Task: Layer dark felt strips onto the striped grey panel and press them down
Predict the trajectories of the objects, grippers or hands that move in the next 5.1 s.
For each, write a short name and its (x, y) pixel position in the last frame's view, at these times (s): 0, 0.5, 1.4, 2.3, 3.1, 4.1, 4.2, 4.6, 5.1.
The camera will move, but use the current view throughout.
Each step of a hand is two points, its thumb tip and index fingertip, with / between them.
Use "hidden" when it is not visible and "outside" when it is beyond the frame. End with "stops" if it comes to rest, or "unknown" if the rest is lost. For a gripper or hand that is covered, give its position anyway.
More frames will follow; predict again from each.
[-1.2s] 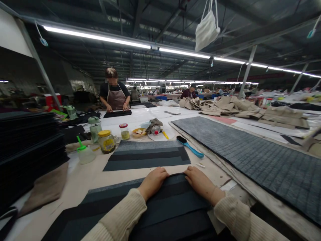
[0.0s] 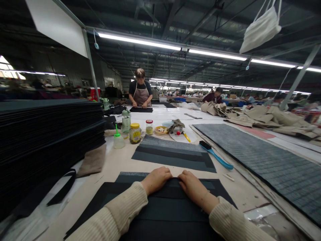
dark teal striped felt strip: (163, 199) (163, 198) (166, 200) (168, 195) (167, 191) (168, 198) (169, 197) (161, 196) (164, 193)
black fabric panel: (158, 224) (158, 224) (158, 224) (158, 224) (158, 224) (169, 218) (169, 219) (162, 218) (160, 223)
left hand: (169, 178)/(172, 181) (157, 177)/(160, 180) (135, 177)/(139, 179) (118, 177)/(125, 179) (110, 174)/(115, 176) (120, 174)/(123, 167) (120, 174)/(123, 166) (120, 173)/(122, 170) (121, 175)/(124, 171)
right hand: (181, 182)/(178, 182) (171, 181)/(167, 183) (153, 180)/(150, 185) (132, 180)/(128, 184) (125, 181)/(126, 178) (205, 181)/(203, 183) (200, 179)/(199, 179) (140, 165)/(140, 169) (125, 170)/(126, 173)

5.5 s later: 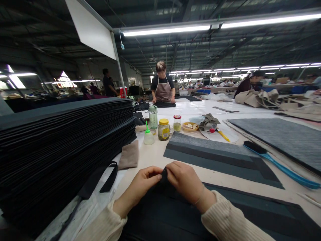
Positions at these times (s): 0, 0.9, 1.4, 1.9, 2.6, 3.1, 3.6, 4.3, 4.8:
dark teal striped felt strip: (221, 208) (213, 217) (223, 173) hidden hidden hidden hidden hidden hidden
black fabric panel: (198, 228) (202, 237) (198, 171) hidden hidden hidden hidden hidden hidden
dark teal striped felt strip: (218, 158) (218, 158) (218, 158) (218, 158) (210, 152) (181, 128) (171, 135) (216, 202) (220, 195)
left hand: (163, 178)/(165, 173) (158, 170)/(158, 171) (143, 169)/(137, 165) (175, 183)/(171, 185) (252, 168)/(251, 172) (183, 111)/(186, 114) (222, 122)/(207, 123) (263, 195)/(266, 191) (292, 191)/(296, 195)
right hand: (169, 171)/(166, 175) (177, 179)/(177, 181) outside outside/(315, 232) (273, 172)/(262, 170) (266, 174)/(255, 172) (283, 169)/(263, 174) (314, 219)/(309, 219) (317, 219)/(299, 207)

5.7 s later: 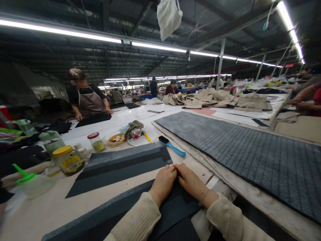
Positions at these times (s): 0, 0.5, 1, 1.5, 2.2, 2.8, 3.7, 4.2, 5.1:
dark teal striped felt strip: (123, 209) (120, 216) (118, 219) (114, 225) (113, 236) (119, 230) (113, 239) (116, 237) outside
left hand: (176, 175)/(179, 174) (161, 179)/(166, 180) (155, 184)/(160, 185) (152, 188)/(154, 190) (134, 198)/(141, 198) (122, 205)/(130, 205) (94, 219)/(106, 216) (88, 223)/(99, 220) (58, 240)/(71, 237)
right hand: (181, 177)/(171, 167) (180, 179)/(171, 178) (176, 179)/(172, 182) (160, 186)/(158, 189) (148, 193)/(148, 196) (135, 202)/(136, 204) (119, 211)/(123, 211) (109, 217)/(110, 219) (85, 227)/(86, 233)

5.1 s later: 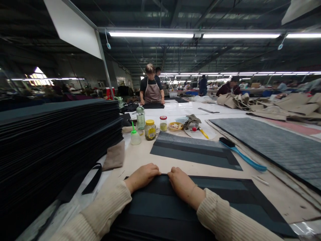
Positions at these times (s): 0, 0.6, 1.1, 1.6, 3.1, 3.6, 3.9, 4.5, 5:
dark teal striped felt strip: (194, 150) (194, 150) (194, 150) (194, 150) (194, 150) (189, 148) (190, 148) (188, 148) (177, 146)
blue-handled brush: (241, 154) (241, 154) (241, 154) (241, 154) (241, 154) (241, 154) (244, 147) (241, 147) (245, 149)
left hand: (156, 174)/(161, 177) (147, 173)/(152, 176) (141, 174)/(146, 175) (135, 174)/(142, 176) (169, 173)/(170, 170) (223, 164)/(222, 160) (224, 162)/(222, 161) (217, 151)/(216, 156) unknown
right hand: (172, 177)/(169, 180) (163, 176)/(160, 179) (159, 176)/(156, 179) (153, 175)/(151, 176) (244, 177)/(234, 173) (231, 159)/(227, 158) (256, 159)/(249, 156) (242, 155)/(237, 156) (234, 162)/(229, 160)

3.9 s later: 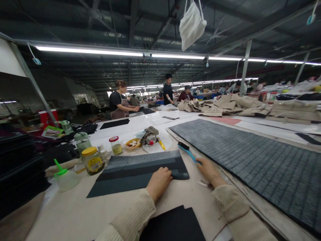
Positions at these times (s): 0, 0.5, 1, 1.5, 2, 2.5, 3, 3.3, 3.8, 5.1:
dark teal striped felt strip: (139, 173) (138, 173) (112, 181) (56, 197) (140, 230) (136, 222) (134, 223) (132, 223) (134, 227) (127, 240)
left hand: (172, 178)/(172, 177) (166, 166)/(166, 173) unknown
right hand: (199, 163)/(195, 161) (186, 164)/(184, 165) (182, 174)/(179, 172) (186, 169)/(181, 180) (186, 200)/(186, 203) (197, 196)/(193, 195) (198, 194)/(194, 192) (197, 194)/(187, 182) (195, 196)/(186, 193) (168, 201)/(166, 204)

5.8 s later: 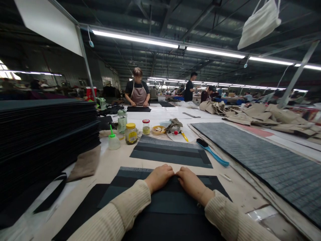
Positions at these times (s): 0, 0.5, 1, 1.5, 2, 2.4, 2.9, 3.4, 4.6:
dark teal striped felt strip: (158, 192) (162, 192) (164, 193) (167, 194) (172, 195) (170, 192) stops
left hand: (172, 175)/(174, 178) (161, 174)/(164, 177) (150, 174)/(154, 175) (141, 173)/(145, 175) (134, 174)/(138, 176) (130, 175)/(133, 176) (120, 175)/(125, 176) (110, 175)/(117, 176) (120, 173)/(122, 162)
right hand: (181, 178)/(178, 180) (174, 177)/(170, 179) (166, 177)/(164, 180) (158, 176)/(156, 180) (148, 177)/(145, 180) (140, 176)/(136, 179) (132, 175)/(129, 178) (129, 175)/(129, 173) (125, 171)/(125, 172)

